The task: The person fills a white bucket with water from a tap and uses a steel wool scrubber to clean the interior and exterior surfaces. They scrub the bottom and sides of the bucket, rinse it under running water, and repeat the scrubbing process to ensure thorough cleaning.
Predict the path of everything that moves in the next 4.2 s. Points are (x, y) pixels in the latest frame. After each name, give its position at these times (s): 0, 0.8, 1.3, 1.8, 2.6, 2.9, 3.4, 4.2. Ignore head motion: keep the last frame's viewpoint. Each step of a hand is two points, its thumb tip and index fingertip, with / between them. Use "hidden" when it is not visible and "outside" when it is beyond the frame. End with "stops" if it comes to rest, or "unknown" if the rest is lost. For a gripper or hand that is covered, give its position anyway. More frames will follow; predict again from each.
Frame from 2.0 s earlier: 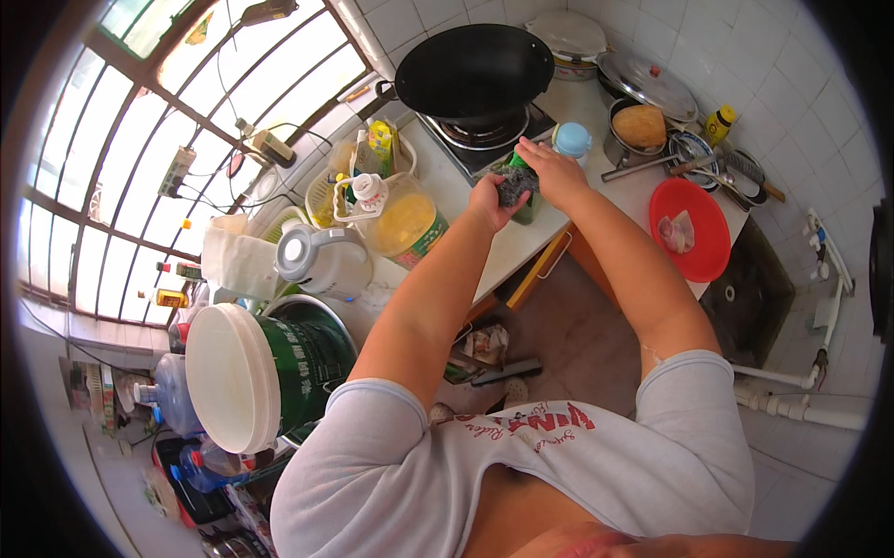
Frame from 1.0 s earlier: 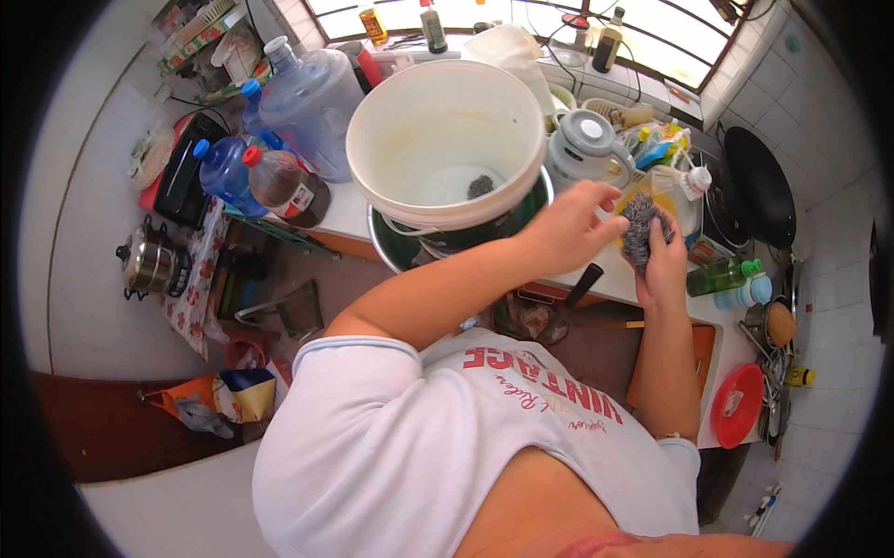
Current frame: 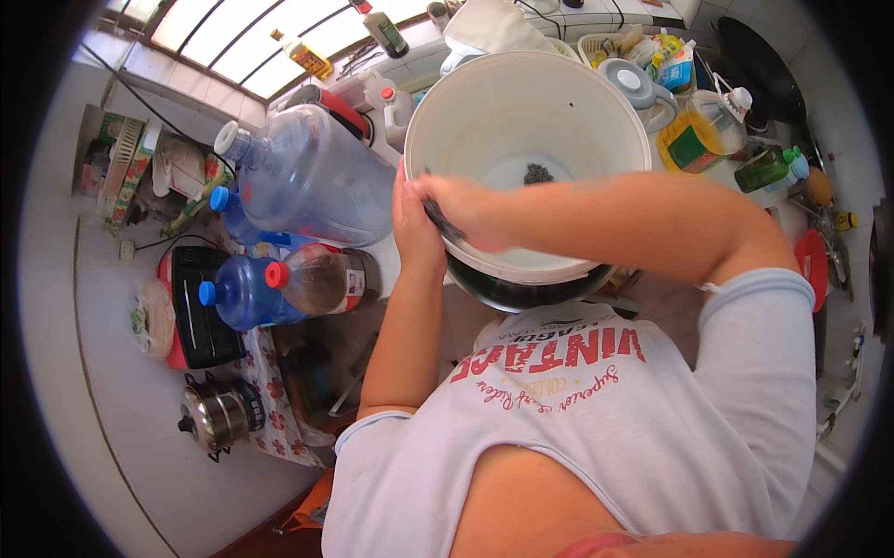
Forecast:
white plastic bucket with green label: (527, 170) (547, 167) (550, 160) (552, 157) (558, 150) (562, 150) stops
large steel wool scrubber: (439, 213) (463, 153) (508, 111) (493, 118) (462, 132) (584, 125) (583, 123) (586, 241)
left hand: (411, 175)/(416, 151) (442, 182)/(428, 142) (445, 181)/(432, 141) (443, 181)/(427, 142) (450, 177)/(429, 137) (452, 172)/(431, 136) (452, 168)/(434, 133) (449, 166)/(429, 135)
right hand: (415, 172)/(411, 188) (452, 134)/(438, 142) (503, 97)/(494, 96) (497, 222)/(488, 227) (476, 134)/(472, 131) (591, 137)/(595, 134) (591, 141)/(593, 137) (569, 246)/(568, 251)

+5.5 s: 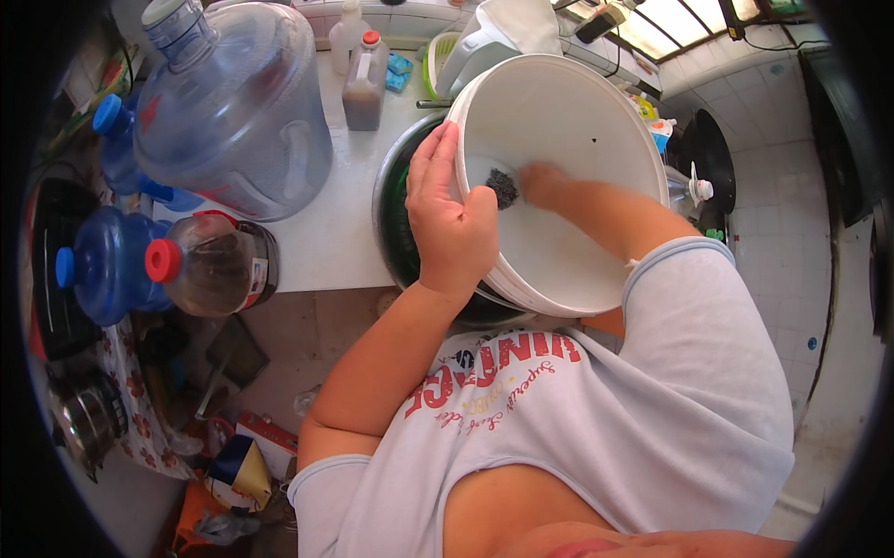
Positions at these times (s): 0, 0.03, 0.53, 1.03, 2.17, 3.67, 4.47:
large steel wool scrubber: hidden hidden (503, 150) (450, 175) (450, 172) hidden (547, 243)
right hand: (537, 197)/(534, 191) (534, 183)/(530, 176) (513, 156)/(509, 155) (438, 169)/(430, 164) (440, 204)/(444, 175) (425, 221)/(419, 204) (562, 239)/(546, 232)

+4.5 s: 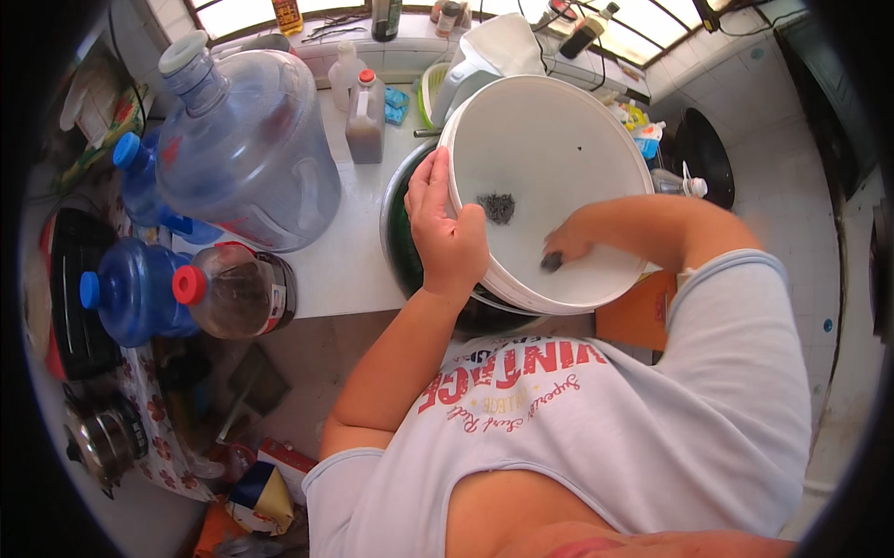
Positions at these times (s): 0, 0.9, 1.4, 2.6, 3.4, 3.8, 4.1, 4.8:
white plastic bucket with green label: (542, 197) (538, 195) (547, 201) (549, 202) (526, 192) (524, 198) (526, 203) (531, 194)
large steel wool scrubber: (553, 259) (493, 127) (527, 117) (583, 221) (573, 176) (567, 156) (570, 166) (576, 191)
right hand: (567, 255)/(551, 250) (502, 119)/(488, 118) (539, 99)/(525, 89) (584, 238)/(568, 224) (484, 311)/(477, 303) (595, 191)/(571, 172) (551, 303)/(538, 292) (455, 237)/(439, 225)

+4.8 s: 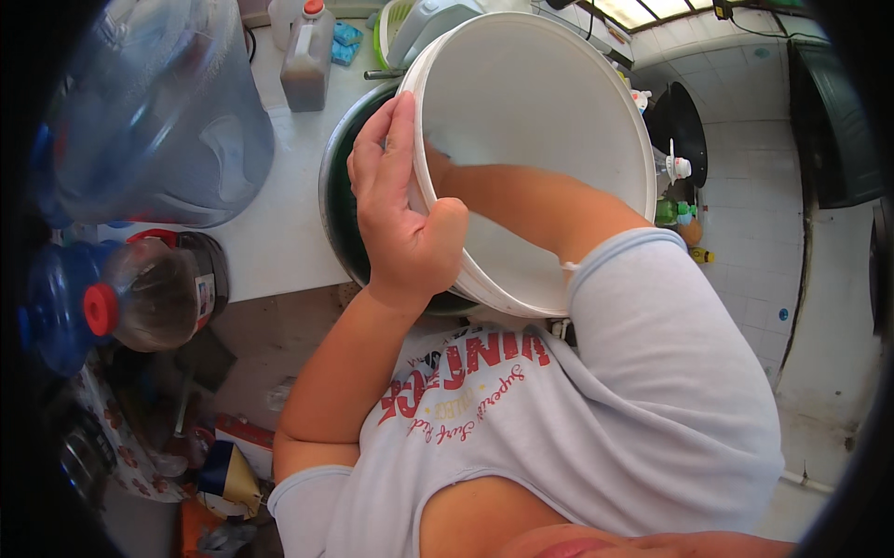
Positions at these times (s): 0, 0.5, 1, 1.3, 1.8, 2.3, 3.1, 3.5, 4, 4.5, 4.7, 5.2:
white plastic bucket with green label: (524, 167) (522, 180) (528, 171) (526, 172) (529, 168) (527, 175) (529, 173) (542, 179) stops
large steel wool scrubber: (550, 150) (552, 169) (527, 142) (510, 125) (480, 97) (613, 213) (623, 175) (620, 237) (596, 159) (611, 170) (599, 131) (503, 14)
small steel wool scrubber: hidden hidden hidden hidden (472, 158) (590, 221) (613, 294) stops
left hand: (436, 196)/(414, 100) (432, 184)/(410, 99) (439, 185)/(415, 102) (437, 196)/(414, 105) (433, 185)/(409, 101) (433, 178)/(411, 98) (428, 170)/(403, 98) (525, 198)/(551, 128) (603, 169)/(576, 128) (608, 175)/(598, 149) (595, 134)/(584, 109) (507, 25)/(481, 10)
right hand: (405, 194)/(386, 180) (568, 174)/(546, 171) (444, 262)/(448, 239) (425, 212)/(406, 193) (499, 135)/(492, 133) (640, 220)/(618, 220) (651, 193)/(633, 179) (643, 252)/(631, 235) (665, 177)/(659, 163) (629, 167)/(621, 139) (618, 173)/(616, 146) (610, 189)/(620, 142)

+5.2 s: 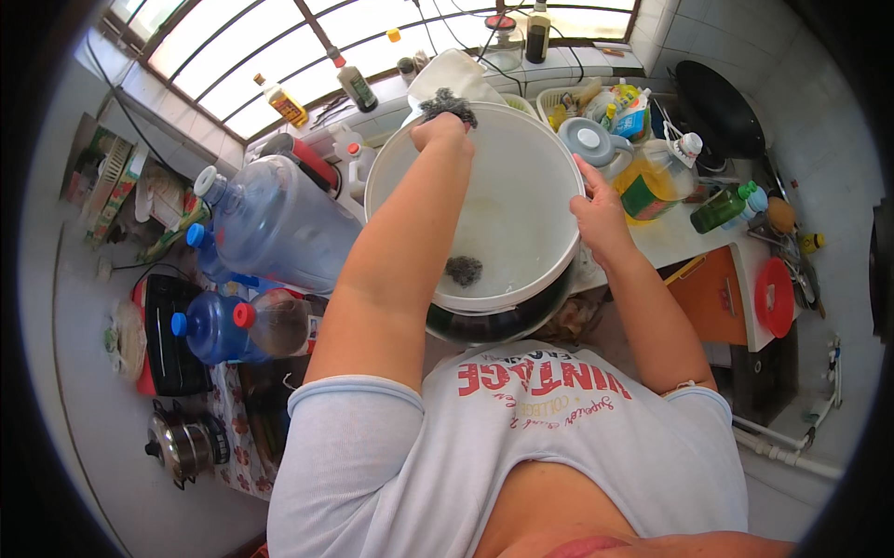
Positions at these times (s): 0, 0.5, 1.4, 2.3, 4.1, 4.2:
white plastic bucket with green label: (475, 212) (476, 211) (472, 224) (457, 230) (438, 247) (439, 245)
large steel wool scrubber: (447, 110) (463, 107) hidden hidden (318, 308) (310, 303)
left hand: (449, 117)/(435, 115) (454, 112)/(443, 90) (511, 127)/(501, 116) (459, 124)/(438, 117) (316, 272)/(300, 284) (309, 267)/(291, 276)
right hand: (575, 200)/(575, 156) (570, 193)/(571, 158) (561, 193)/(559, 163) (545, 184)/(536, 152) (523, 188)/(517, 157) (521, 195)/(513, 165)

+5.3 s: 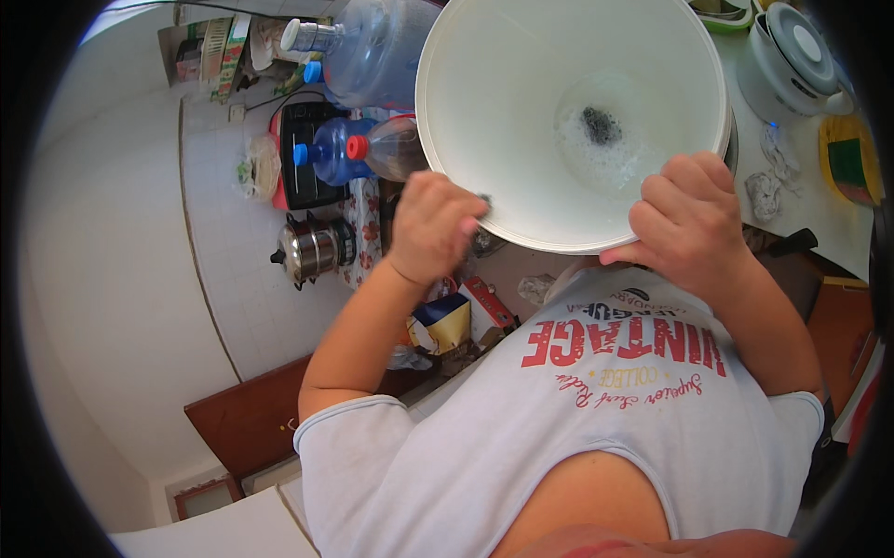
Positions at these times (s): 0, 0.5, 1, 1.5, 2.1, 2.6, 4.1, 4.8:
white plastic bucket with green label: (573, 114) (576, 116) (576, 119) (574, 123) (566, 134) (527, 146) (568, 159) (576, 149)
large steel wool scrubber: (478, 209) (522, 225) (448, 146) (480, 155) (522, 168) (641, 192) (601, 261) (630, 253)
left hand: (483, 213)/(477, 208) (530, 242)/(530, 235) (456, 162)/(455, 158) (457, 164)/(457, 166) (539, 114)/(546, 126) (499, 136)/(520, 99) (533, 218)/(502, 196) (544, 217)/(514, 200)
right hand: (624, 255)/(664, 233) (621, 254)/(658, 235) (612, 257)/(653, 240) (610, 256)/(649, 238) (581, 268)/(597, 195) (635, 182)/(625, 156) (603, 254)/(608, 270) (623, 243)/(642, 254)

